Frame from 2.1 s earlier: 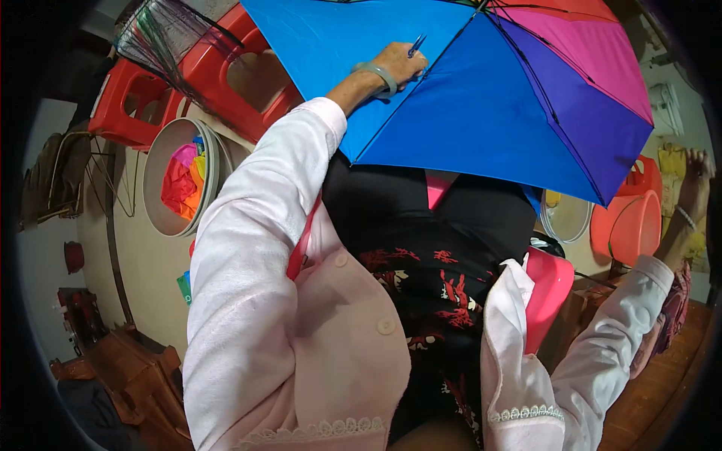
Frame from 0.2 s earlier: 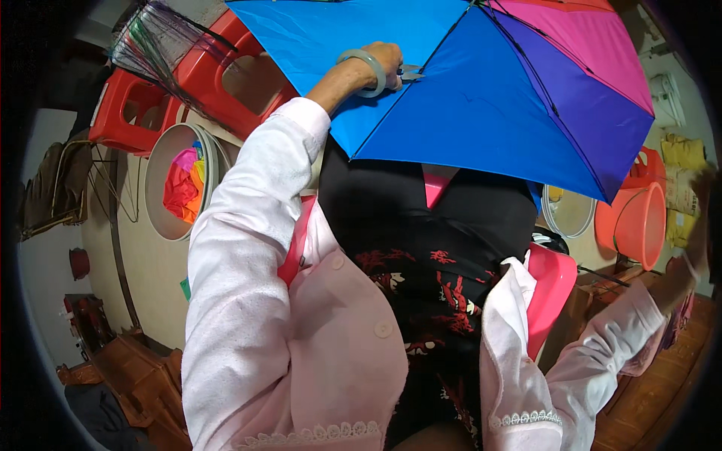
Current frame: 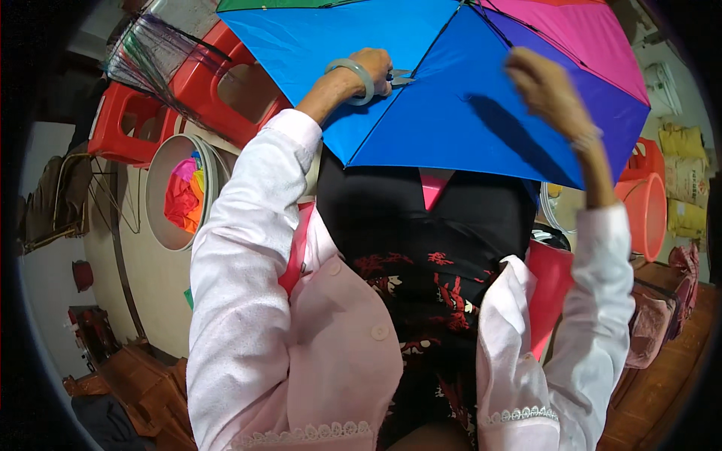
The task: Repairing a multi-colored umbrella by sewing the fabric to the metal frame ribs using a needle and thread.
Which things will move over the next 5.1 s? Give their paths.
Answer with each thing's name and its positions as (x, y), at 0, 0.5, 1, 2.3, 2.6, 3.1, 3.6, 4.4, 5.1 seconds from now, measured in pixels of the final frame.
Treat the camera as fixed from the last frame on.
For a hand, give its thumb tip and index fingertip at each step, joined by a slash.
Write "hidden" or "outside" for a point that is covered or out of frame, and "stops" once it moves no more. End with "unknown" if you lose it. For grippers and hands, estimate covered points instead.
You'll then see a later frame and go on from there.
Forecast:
multi-colored umbrella: (457, 73) (464, 72) (465, 68) (466, 46) (464, 39) (448, 51) (442, 76) (434, 84) (429, 87)
small thread snips: (399, 78) (410, 80) (419, 76) (344, 34) (434, 77) (426, 84) (411, 72) (404, 70) (389, 69)
sewing needle with dark thread: (508, 62) (426, 74) (426, 73) hidden (625, 148) (638, 140) (464, 71) (428, 85) (428, 94)
left hand: (384, 91)/(380, 77) (391, 90)/(386, 80) (404, 77)/(398, 81) (344, 43)/(334, 34) (429, 93)/(412, 79) (421, 94)/(409, 89) (424, 87)/(419, 94) (421, 82)/(420, 93) (405, 79)/(408, 89)
right hand: (516, 73)/(515, 72) (428, 76)/(433, 77) (433, 74)/(434, 76) unknown

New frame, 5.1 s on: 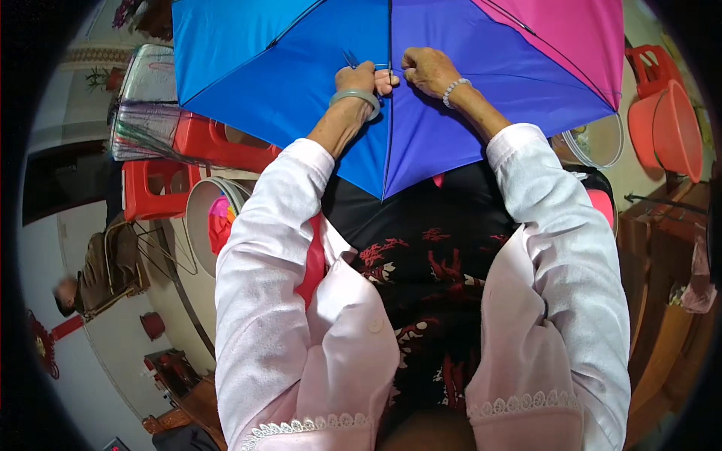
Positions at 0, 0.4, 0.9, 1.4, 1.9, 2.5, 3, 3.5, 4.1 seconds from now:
small thread snips: (352, 61) (351, 61) (349, 60) (348, 61) (352, 61) (350, 62) (348, 63) (355, 62) (369, 64)
left hand: (371, 64)/(379, 72) (371, 62)/(378, 69) (368, 64)/(374, 70) (368, 66)/(372, 72) (372, 66)/(376, 72) (369, 66)/(372, 74) (368, 67)/(370, 72) (372, 66)/(378, 73) (385, 72)/(380, 77)

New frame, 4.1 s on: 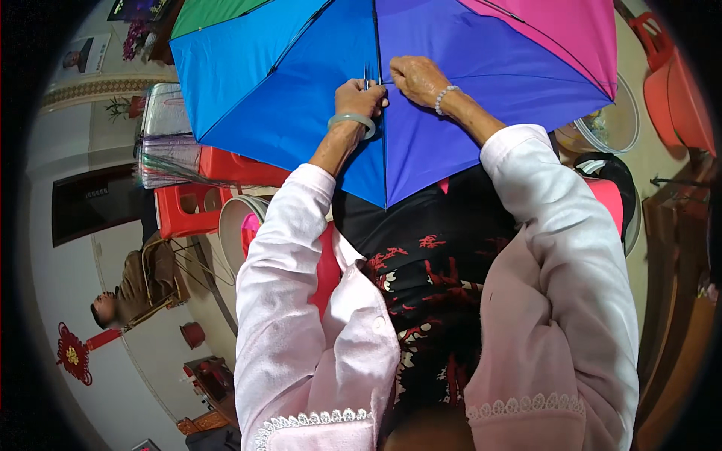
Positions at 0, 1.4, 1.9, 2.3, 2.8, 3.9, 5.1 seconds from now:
multi-colored umbrella: (386, 62) (398, 45) (393, 55) (393, 62) (390, 74) stops
small thread snips: (367, 78) (374, 65) (362, 72) (360, 74) (362, 73) (353, 79) (348, 80)
sewing needle with dark thread: (390, 72) hidden (396, 52) (389, 71) (385, 74) (392, 83) (391, 81)
left hand: (383, 83)/(380, 88) (393, 80)/(391, 85) (380, 79)/(385, 84) (378, 79)/(383, 84) (381, 79)/(383, 86) (372, 80)/(379, 86) (369, 80)/(373, 85)

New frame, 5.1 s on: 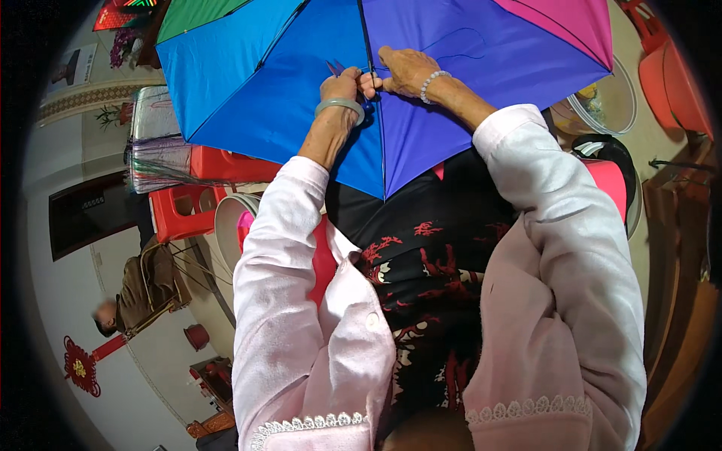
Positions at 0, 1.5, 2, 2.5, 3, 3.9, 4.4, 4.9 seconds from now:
multi-colored umbrella: (378, 62) (381, 45) (390, 22) (393, 18) (383, 23) (395, 27) (395, 23) (388, 14)
small thread snips: (335, 70) (348, 60) (345, 50) (343, 37) (318, 41) (343, 37) (348, 37) (378, 45)
sewing needle with dark thread: (379, 69) outside hidden hidden (357, 47) (376, 40) (387, 27) outside
left hand: (356, 68)/(361, 74) (367, 59)/(373, 65) (370, 61)/(363, 62) (357, 48)/(352, 48) (338, 36)/(344, 43) (358, 44)/(358, 57) (362, 46)/(355, 53) (381, 54)/(373, 50)
right hand: (386, 81)/(390, 62) outside unknown

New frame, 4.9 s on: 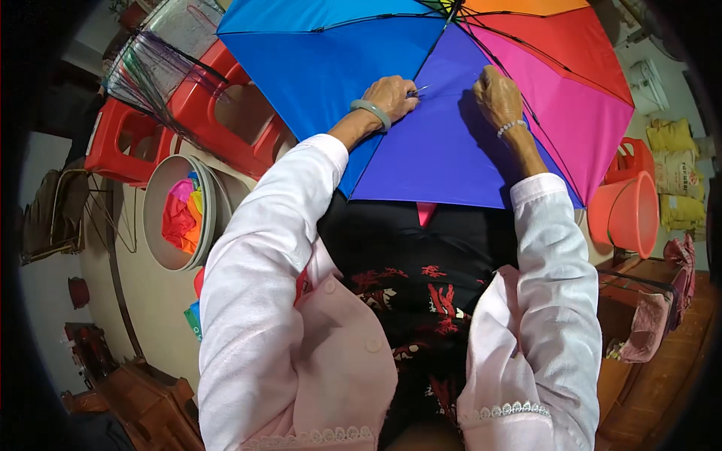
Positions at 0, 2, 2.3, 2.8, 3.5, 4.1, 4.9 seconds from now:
multi-colored umbrella: (442, 73) (443, 78) (449, 81) (448, 87) (451, 82) (464, 76) (463, 71)
small thread snips: (416, 91) (409, 83) (417, 84) (387, 64) (396, 67) (410, 61) (408, 82)
sewing needle with dark thread: (481, 77) (661, 144) (683, 168) (443, 75) (434, 86) (422, 91) (428, 88)
left hand: (414, 101)/(408, 93) (409, 94)/(405, 88) (414, 93)/(410, 88) (394, 76)/(392, 83) (403, 77)/(400, 85) (411, 74)/(406, 81) (405, 90)/(404, 92)
right hand: (481, 83)/(486, 82) (680, 144)/(677, 146) (699, 174)/(694, 170) (447, 83)/(449, 78) (439, 88)/(442, 83) (426, 90)/(429, 90) (432, 84)/(436, 88)

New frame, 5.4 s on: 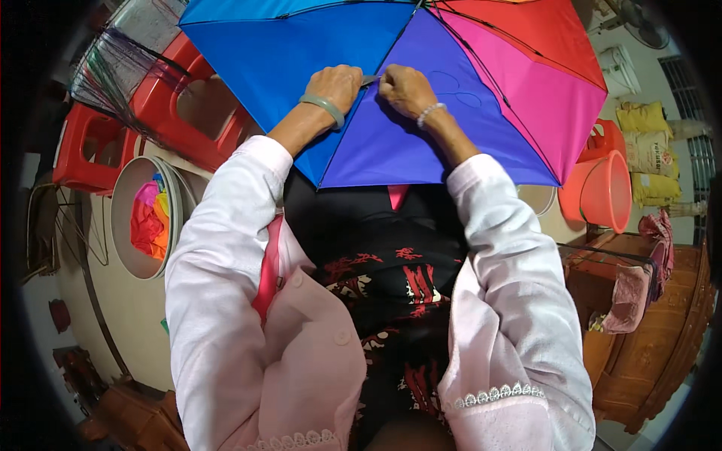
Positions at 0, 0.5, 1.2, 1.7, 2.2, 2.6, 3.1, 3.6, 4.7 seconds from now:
multi-colored umbrella: (412, 62) (413, 43) (410, 44) (401, 79) (387, 80) (387, 86) (380, 92) (381, 91) (375, 86)
small thread snips: (368, 80) (354, 86) (392, 84) (387, 73) (362, 77) (358, 69) (353, 65) (357, 67) (340, 64)
sewing needle with dark thread: (381, 78) (702, 167) (577, 131) (578, 135) (582, 55) (396, 75) (380, 78) (377, 83) (374, 82)
left hand: (356, 81)/(348, 82) (342, 101)/(331, 92) (385, 93)/(372, 87) (376, 88)/(365, 86) (369, 91)/(367, 98) (370, 85)/(369, 93) (364, 83)/(366, 89) (369, 83)/(368, 91) (354, 76)/(356, 85)

